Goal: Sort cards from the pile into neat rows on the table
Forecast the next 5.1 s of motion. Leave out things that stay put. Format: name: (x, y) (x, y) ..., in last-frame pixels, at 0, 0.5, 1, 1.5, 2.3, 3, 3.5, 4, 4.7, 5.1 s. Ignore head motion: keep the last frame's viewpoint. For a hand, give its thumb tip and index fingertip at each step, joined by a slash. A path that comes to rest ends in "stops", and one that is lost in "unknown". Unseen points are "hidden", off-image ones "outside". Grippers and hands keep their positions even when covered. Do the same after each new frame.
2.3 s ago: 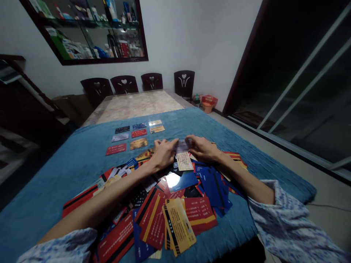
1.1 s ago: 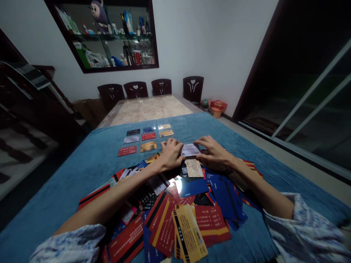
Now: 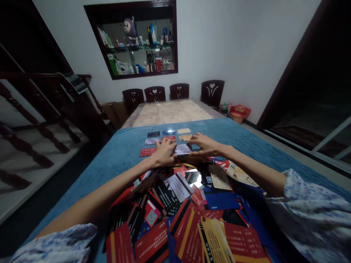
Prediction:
pale lavender card: (183, 149) (162, 144) (152, 140) stops
left hand: (175, 157)/(178, 151) (157, 151)/(161, 145) (149, 147)/(152, 143) (147, 146)/(150, 142) (146, 147)/(148, 144) (146, 146)/(150, 143) (148, 144)/(151, 142) (171, 153)/(176, 150) (187, 168)/(187, 165) (186, 166)/(187, 166)
right hand: (189, 156)/(187, 148) (169, 150)/(172, 144) (163, 146)/(162, 142) (160, 145)/(160, 141) (158, 145)/(158, 142) (163, 142)/(162, 139) (179, 143)/(176, 142) (194, 155)/(191, 153) (194, 163)/(192, 160) (193, 164)/(191, 161)

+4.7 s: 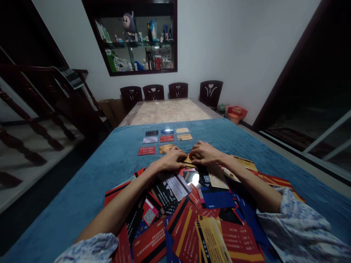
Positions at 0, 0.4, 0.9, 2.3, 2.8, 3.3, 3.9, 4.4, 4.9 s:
shiny gold card: (188, 160) (188, 160) (186, 158) (184, 151) (184, 149) (179, 146) (169, 146) (168, 149) (168, 149)
left hand: (185, 167)/(185, 165) (184, 165)/(185, 166) (181, 160)/(184, 160) (175, 153)/(183, 147) (177, 152)/(181, 145) (171, 153)/(175, 143) (162, 152)/(164, 147) (161, 154)/(163, 151) (160, 154)/(163, 150)
right hand: (192, 162)/(190, 160) (191, 163)/(189, 160) (191, 162)/(186, 160) (196, 154)/(188, 145) (191, 153)/(187, 144) (185, 151)/(181, 140) (174, 150)/(172, 143) (173, 154)/(171, 147) (172, 154)/(170, 148)

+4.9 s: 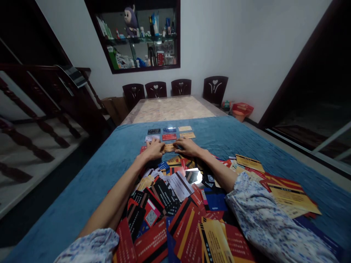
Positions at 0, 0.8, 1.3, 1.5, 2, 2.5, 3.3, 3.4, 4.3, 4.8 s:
cream card with text: (223, 178) (223, 178) (223, 178) (223, 178) (223, 178) (213, 172) (206, 166) (205, 165) (204, 157) (202, 156)
left hand: (162, 153)/(165, 148) (163, 152)/(165, 149) (175, 152)/(181, 147) (186, 157)/(192, 152) (205, 181)/(219, 178) (205, 174)/(208, 172) (202, 173)/(196, 172) (201, 172)/(195, 172) (190, 159)/(194, 162) (188, 158)/(196, 152)
right hand: (174, 152)/(172, 146) (177, 146)/(175, 141) (187, 143)/(183, 141) (197, 145)/(194, 145) (211, 155)/(208, 157) (211, 162)/(205, 164) (210, 165)/(203, 162) (209, 164)/(203, 162) (213, 154)/(207, 155) (211, 156)/(204, 150)

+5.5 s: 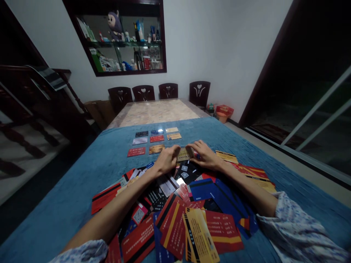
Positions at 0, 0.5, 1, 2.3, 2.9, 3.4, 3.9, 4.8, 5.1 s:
cream card with text: (184, 153) (183, 151) (181, 146) (171, 128) stops
left hand: (175, 157)/(180, 151) (175, 159)/(179, 149) (175, 154)/(176, 147) (168, 134)/(167, 133) (167, 134)/(167, 134) (166, 134)/(166, 133) (167, 132)/(169, 130) (178, 150)/(178, 149) (182, 162)/(182, 161)
right hand: (190, 159)/(185, 148) (189, 157)/(183, 146) (187, 153)/(184, 143) (178, 131)/(177, 130) (177, 132)/(176, 131) (177, 132)/(176, 131) (178, 131)/(174, 126) (190, 151)/(183, 152) (198, 162)/(182, 160)

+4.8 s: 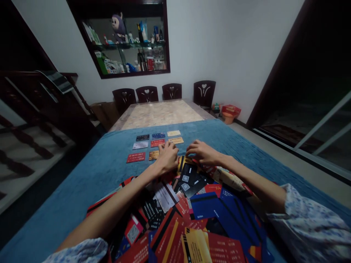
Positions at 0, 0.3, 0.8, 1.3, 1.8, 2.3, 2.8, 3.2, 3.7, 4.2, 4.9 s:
glossy black card: (188, 174) (188, 174) (188, 173) (188, 175) (187, 172) (186, 165) (185, 164) (185, 164) (184, 163) (185, 159) (178, 150)
left hand: (179, 157)/(179, 155) (183, 171)/(183, 169) (191, 186)/(186, 179) (190, 184)/(184, 178) (178, 174)/(182, 178) (174, 171)/(179, 172) (175, 169)/(182, 165) (174, 169)/(181, 161) (173, 168)/(178, 159) (175, 166)/(179, 155) (171, 157)/(173, 147)
right hand: (192, 158)/(185, 158) (201, 170)/(183, 167) (199, 171)/(186, 170) (196, 172)/(185, 170) (195, 164)/(188, 164) (195, 164)/(187, 159) (194, 165)/(185, 155) (195, 165)/(185, 157) (194, 166)/(185, 154) (194, 161)/(185, 150) (186, 154)/(179, 144)

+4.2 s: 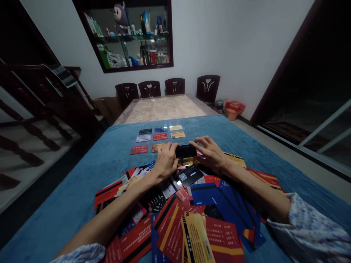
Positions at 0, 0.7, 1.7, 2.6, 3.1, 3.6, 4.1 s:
glossy black card: (186, 151) (179, 143) stops
left hand: (176, 158)/(180, 147) (172, 150)/(174, 141) (174, 151)/(174, 145) (174, 151)/(176, 147) (173, 149)/(176, 147) (183, 161)/(180, 159) (183, 164)/(182, 161)
right hand: (195, 154)/(186, 143) (187, 147)/(181, 137) (187, 149)/(184, 145) (189, 147)/(184, 144) (191, 146)/(185, 142) (191, 156)/(184, 152) (191, 161)/(185, 155)

